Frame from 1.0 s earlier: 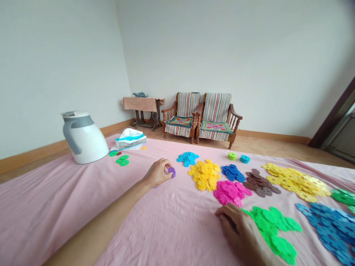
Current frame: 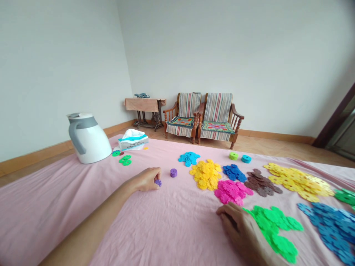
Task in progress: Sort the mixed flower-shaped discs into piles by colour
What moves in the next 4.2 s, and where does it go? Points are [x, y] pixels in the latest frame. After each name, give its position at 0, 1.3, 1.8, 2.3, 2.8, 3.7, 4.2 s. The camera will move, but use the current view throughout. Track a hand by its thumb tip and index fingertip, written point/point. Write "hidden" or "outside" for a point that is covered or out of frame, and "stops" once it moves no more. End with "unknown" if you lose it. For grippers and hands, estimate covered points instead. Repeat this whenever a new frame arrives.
purple flower disc: [158, 183] hidden [126, 155] stops
stack of purple discs: [174, 173] [174, 173] [174, 173] [174, 173] [174, 173] [171, 169] [172, 160]

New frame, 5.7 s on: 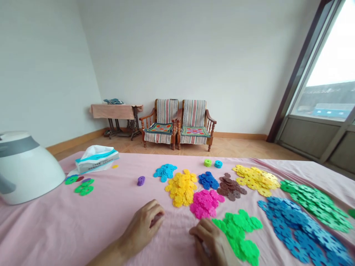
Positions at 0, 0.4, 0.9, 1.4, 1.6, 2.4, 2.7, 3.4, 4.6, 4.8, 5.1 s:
pile of small light blue discs: [165, 171] [165, 171] [165, 171] [162, 175] [163, 172] [149, 211] [155, 220] stops
left hand: [163, 217]/[163, 223] [162, 216]/[165, 221] [141, 203]/[145, 202] [135, 198]/[137, 197] [136, 197]/[138, 197] [137, 196]/[139, 195] [145, 199]/[149, 196] [145, 203]/[151, 194] [137, 188]/[149, 182] [138, 186]/[148, 183] [139, 186]/[145, 185]
right hand: [198, 239]/[190, 240] [195, 243]/[188, 246] [169, 205]/[168, 198] [158, 164]/[166, 164] [155, 169]/[162, 167] [143, 222]/[146, 211] [163, 207]/[161, 201] [162, 183]/[158, 177] [186, 208]/[180, 209] [185, 209]/[179, 208] [179, 209]/[178, 215]

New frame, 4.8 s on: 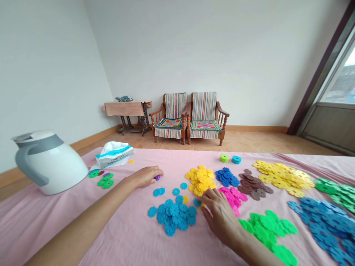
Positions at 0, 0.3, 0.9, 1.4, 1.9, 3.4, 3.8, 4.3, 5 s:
pile of small light blue discs: [176, 216] [176, 216] [176, 216] [176, 216] [176, 216] [173, 219] [168, 226] stops
yellow flower disc: [185, 199] [185, 199] [185, 200] [183, 199] [198, 200] hidden hidden hidden hidden
left hand: [155, 181]/[164, 178] [155, 181]/[161, 180] [155, 181]/[159, 180] [155, 181]/[159, 180] [170, 182]/[175, 179] [166, 208]/[168, 193] [161, 203]/[167, 191] [155, 182]/[164, 175] [156, 181]/[162, 176]
right hand: [205, 206]/[198, 205] [199, 206]/[198, 212] [188, 201]/[184, 197] [190, 199]/[185, 196] [201, 202]/[196, 202] [179, 236]/[182, 205] [178, 228]/[178, 209] [184, 224]/[179, 217] [184, 224]/[178, 219]

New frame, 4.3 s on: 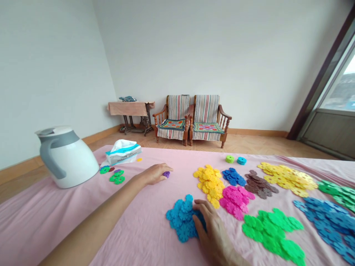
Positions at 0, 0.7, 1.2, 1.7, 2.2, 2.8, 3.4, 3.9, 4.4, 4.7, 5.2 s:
stack of purple discs: [166, 174] [166, 173] [175, 173] [176, 171] [177, 172] stops
left hand: [165, 178]/[174, 172] [166, 178]/[172, 173] [174, 178]/[178, 176] [177, 177]/[182, 171] [177, 176]/[181, 173] [180, 179]/[182, 173] [179, 175]/[180, 175] [179, 173]/[179, 173] [170, 179]/[181, 171] [172, 176]/[184, 174] [175, 176]/[181, 176]

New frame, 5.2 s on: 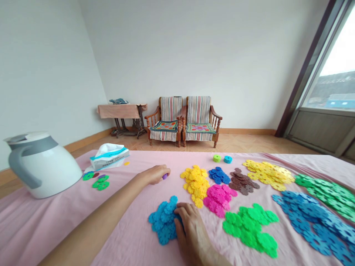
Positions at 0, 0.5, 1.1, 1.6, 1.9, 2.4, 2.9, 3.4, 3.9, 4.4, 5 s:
light blue flower disc: hidden hidden hidden [173, 201] [173, 201] [173, 201] [161, 195] [160, 193] [160, 193] [160, 193] hidden
light blue flower disc: hidden hidden hidden hidden hidden hidden hidden [178, 211] [178, 211] [178, 211] [161, 193]
left hand: [161, 179]/[168, 178] [161, 179]/[167, 179] [159, 179]/[165, 174] [166, 222]/[175, 221] [169, 213]/[175, 212] [172, 206]/[175, 200] [159, 198]/[162, 193] [176, 216]/[183, 208] [180, 220]/[185, 211] [178, 217]/[181, 209] [161, 198]/[163, 194]
right hand: [179, 219]/[173, 217] [179, 219]/[174, 217] [179, 219]/[173, 219] [186, 214]/[180, 214] [190, 214]/[183, 214] [190, 219]/[184, 219] [191, 220]/[184, 219] [198, 211]/[195, 210] [197, 211]/[194, 211] [197, 212]/[194, 212] [197, 214]/[192, 214]

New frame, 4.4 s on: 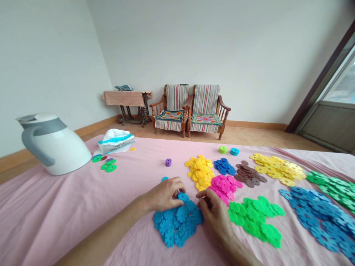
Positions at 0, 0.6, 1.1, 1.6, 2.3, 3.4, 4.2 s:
light blue flower disc: [182, 197] [165, 178] [165, 179] [165, 179] [165, 179] [165, 179] hidden
light blue flower disc: hidden hidden hidden hidden hidden [180, 201] [164, 180]
left hand: [182, 202]/[185, 195] [166, 183]/[167, 179] [165, 183]/[167, 179] [180, 205]/[184, 194] [183, 207]/[183, 199] [181, 206]/[184, 201] [162, 183]/[167, 180]

